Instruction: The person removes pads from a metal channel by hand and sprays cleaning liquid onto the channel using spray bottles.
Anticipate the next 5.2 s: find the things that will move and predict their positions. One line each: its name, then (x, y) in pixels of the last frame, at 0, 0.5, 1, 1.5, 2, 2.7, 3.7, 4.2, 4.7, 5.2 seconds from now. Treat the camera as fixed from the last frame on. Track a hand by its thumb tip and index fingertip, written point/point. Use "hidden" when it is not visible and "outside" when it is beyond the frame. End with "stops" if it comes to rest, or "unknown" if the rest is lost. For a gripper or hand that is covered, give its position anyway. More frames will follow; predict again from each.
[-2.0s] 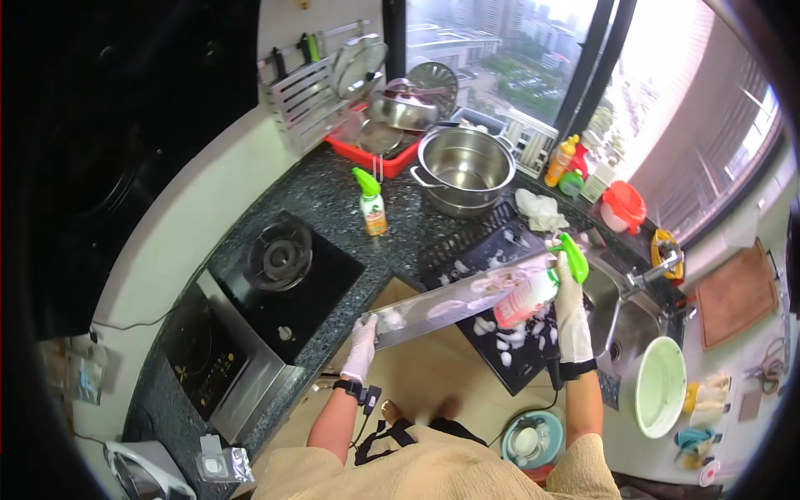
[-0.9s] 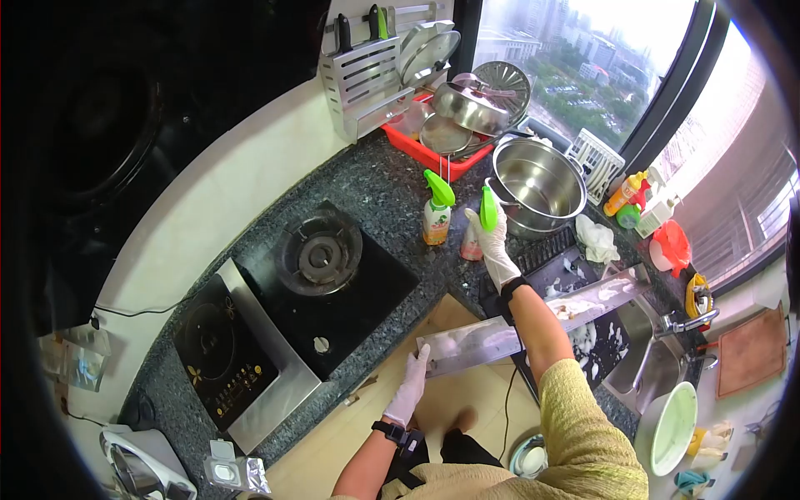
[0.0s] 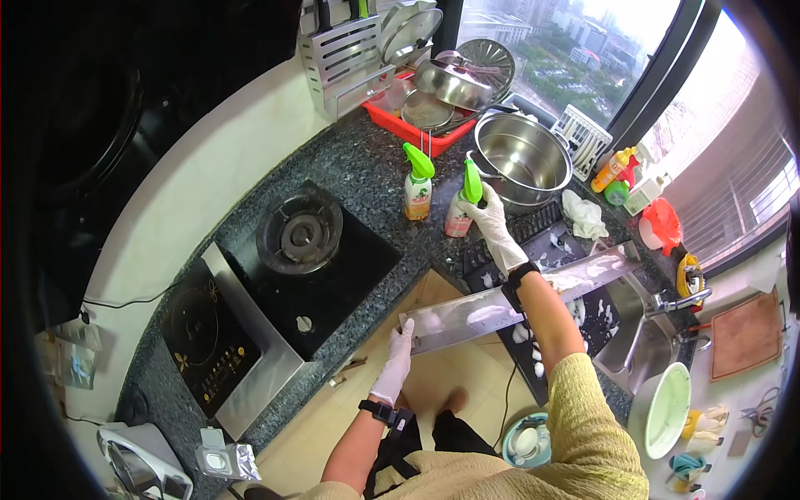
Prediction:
left hand: (410, 319)/(407, 324) (408, 322)/(405, 326) (389, 327)/(394, 329) (388, 325)/(386, 326) (396, 321)/(388, 317) (386, 364)/(389, 369) (333, 478)/(337, 468) (338, 440)/(344, 430) (371, 382)/(376, 378) (396, 348)/(394, 342)
right hand: (461, 205)/(478, 183) (491, 222)/(500, 215) (556, 360)/(547, 355) (556, 404)/(551, 397) (566, 408)/(560, 401) (527, 382)/(516, 372) (484, 383)/(467, 381) (506, 393)/(489, 388) (545, 385)/(531, 379) (571, 396)/(563, 390)

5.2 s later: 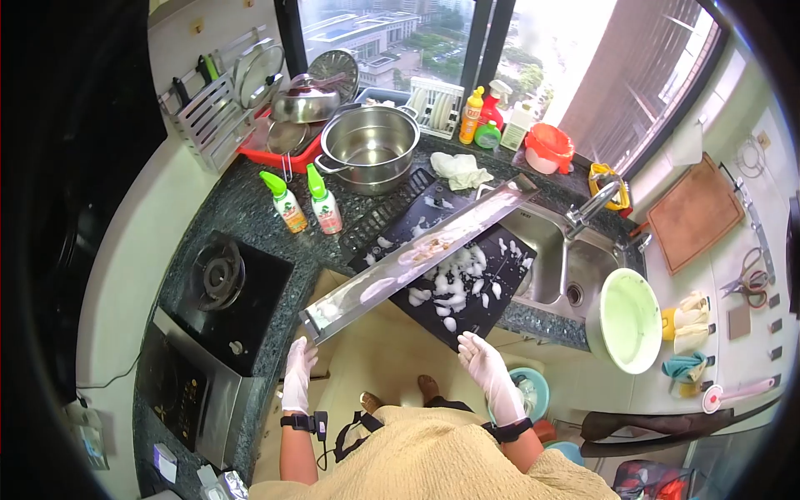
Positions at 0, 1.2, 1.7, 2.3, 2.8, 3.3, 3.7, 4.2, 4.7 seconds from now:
left hand: (302, 341)/(305, 339) (301, 332)/(311, 332) (304, 318)/(317, 317) (309, 314)/(314, 313) (309, 316)/(314, 316) (311, 316)/(315, 316) (311, 315)/(316, 315) (305, 319)/(314, 321) (295, 324)/(308, 325)
right hand: (476, 337)/(467, 334) (490, 334)/(481, 330) (498, 337)/(489, 334) (497, 340)/(489, 336) (491, 341)/(484, 337) stops

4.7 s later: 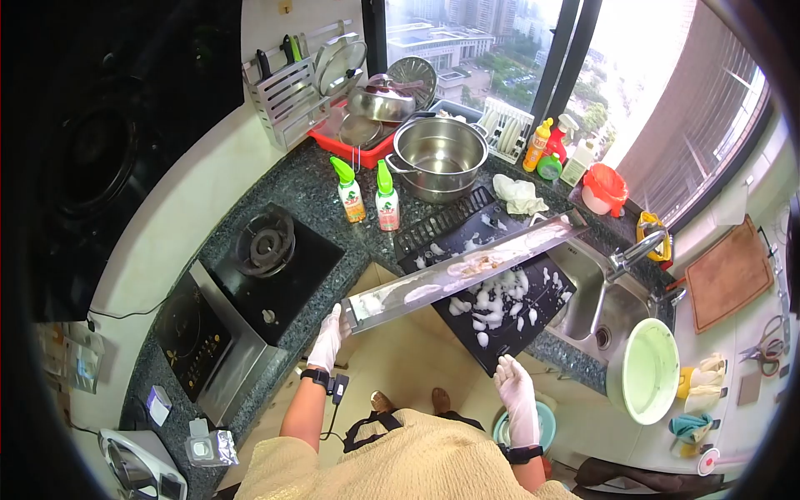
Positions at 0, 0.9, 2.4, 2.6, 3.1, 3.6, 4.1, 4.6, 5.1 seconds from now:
pink-label spray bottle with green trigger: (386, 201) (386, 201) (432, 239) (483, 343) (528, 435) (536, 427) (526, 421) (527, 423) (537, 429)
left hand: (336, 306)/(348, 310) (320, 321)/(323, 323) (321, 371)/(326, 371) (371, 385)/(375, 384) (515, 424)/(518, 410) (567, 427)/(548, 407) (553, 405)/(544, 414) (557, 422)/(545, 405) (581, 400)/(574, 408)
right hand: (515, 362)/(508, 357) (430, 328)/(422, 326) (455, 221)/(460, 217) (509, 344)/(518, 330) (546, 440)/(567, 435) (551, 435)/(580, 426) (538, 426)/(570, 423) (538, 435)/(572, 431) (582, 463)/(583, 454)

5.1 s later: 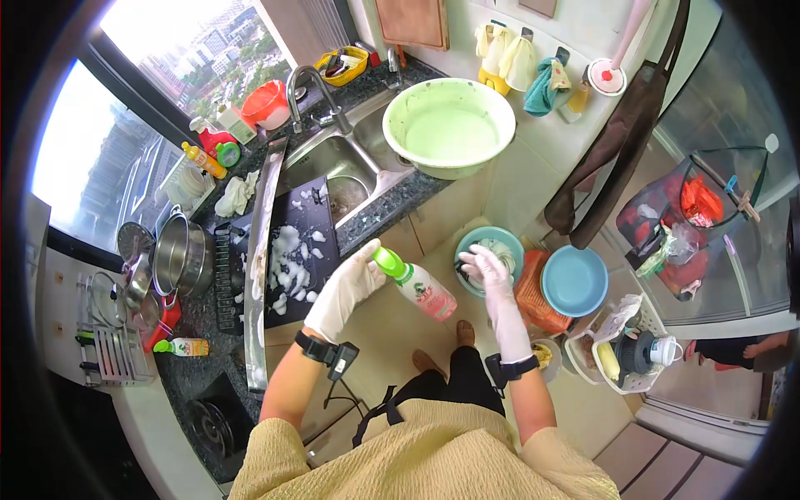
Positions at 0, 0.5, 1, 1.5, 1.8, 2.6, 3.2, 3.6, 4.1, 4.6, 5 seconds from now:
pink-label spray bottle with green trigger: (418, 286) (393, 256) (404, 245) (409, 254) (414, 261) (428, 253) hidden hidden hidden hidden hidden
left hand: (376, 240)/(382, 251) (336, 216)/(345, 225) (355, 218)/(364, 224) (362, 230)/(372, 236) (377, 240)/(380, 244) (429, 246)/(427, 244) (432, 228)/(427, 226) (430, 223)/(426, 222) (431, 223)/(427, 223) (433, 230)/(429, 230) (421, 279)/(420, 275)
right hand: (480, 255)/(474, 248) (473, 224)/(474, 218) (445, 204)/(449, 196) (441, 200)/(444, 198) (428, 208)/(429, 206) (459, 236)/(460, 229) (456, 234)/(457, 226) (453, 235)/(458, 228) (446, 228)/(453, 227) (447, 231)/(454, 226) (442, 228)/(446, 223)

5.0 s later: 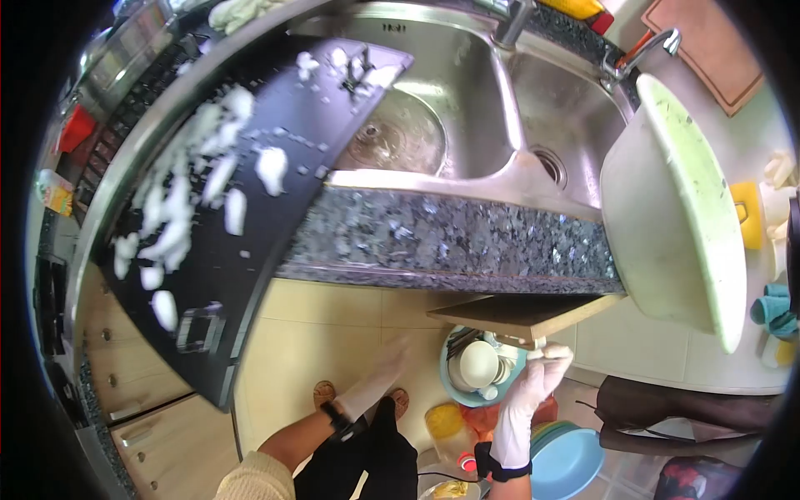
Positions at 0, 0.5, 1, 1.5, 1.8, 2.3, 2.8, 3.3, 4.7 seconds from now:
orange-label spray bottle with green trigger: (55, 191) (55, 191) (55, 191) (55, 191) (55, 191) (55, 184) hidden hidden (80, 381)
long metal channel: (140, 135) (140, 135) (140, 135) (140, 135) (140, 135) (140, 135) (140, 135) (140, 135) (145, 162)
wooden cabinet door: (528, 314) (512, 300) (530, 317) hidden hidden hidden hidden hidden hidden
left hand: (406, 352)/(408, 340) (241, 469)/(245, 465) outside unknown
right hand: (533, 356)/(548, 354) (541, 316)/(549, 304) (561, 327)/(531, 327) (276, 487)/(279, 473) unknown

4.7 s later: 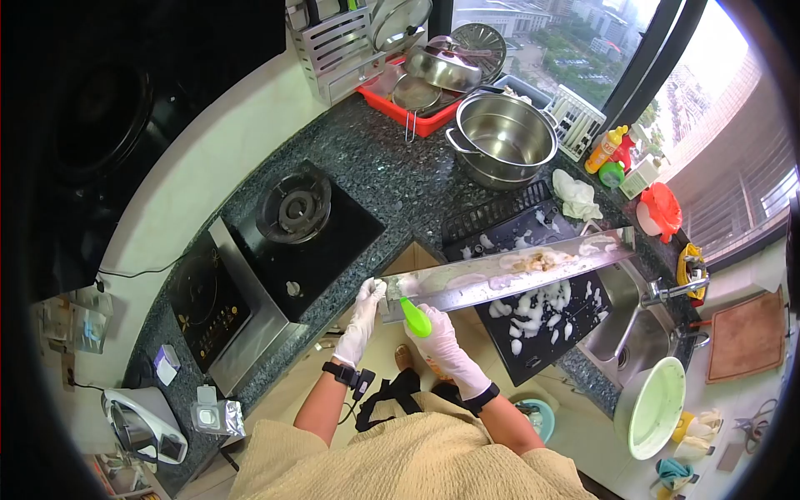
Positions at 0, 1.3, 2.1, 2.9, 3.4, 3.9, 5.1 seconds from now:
orange-label spray bottle with green trigger: (425, 336) (467, 331) (516, 333) (447, 242) (426, 228) (424, 219) (427, 162)
left hand: (382, 284)/(383, 280) (385, 291)/(380, 281) (382, 279)/(387, 278) (387, 286)/(398, 286) (382, 279)/(375, 275) (411, 200)/(431, 200) (442, 179)/(410, 151)
right hand: (409, 323)/(414, 310) (457, 317)/(467, 308) (523, 298)/(532, 299) (440, 218)/(454, 204) (422, 202)/(435, 194) (403, 204)/(426, 186) (629, 298)/(635, 287)

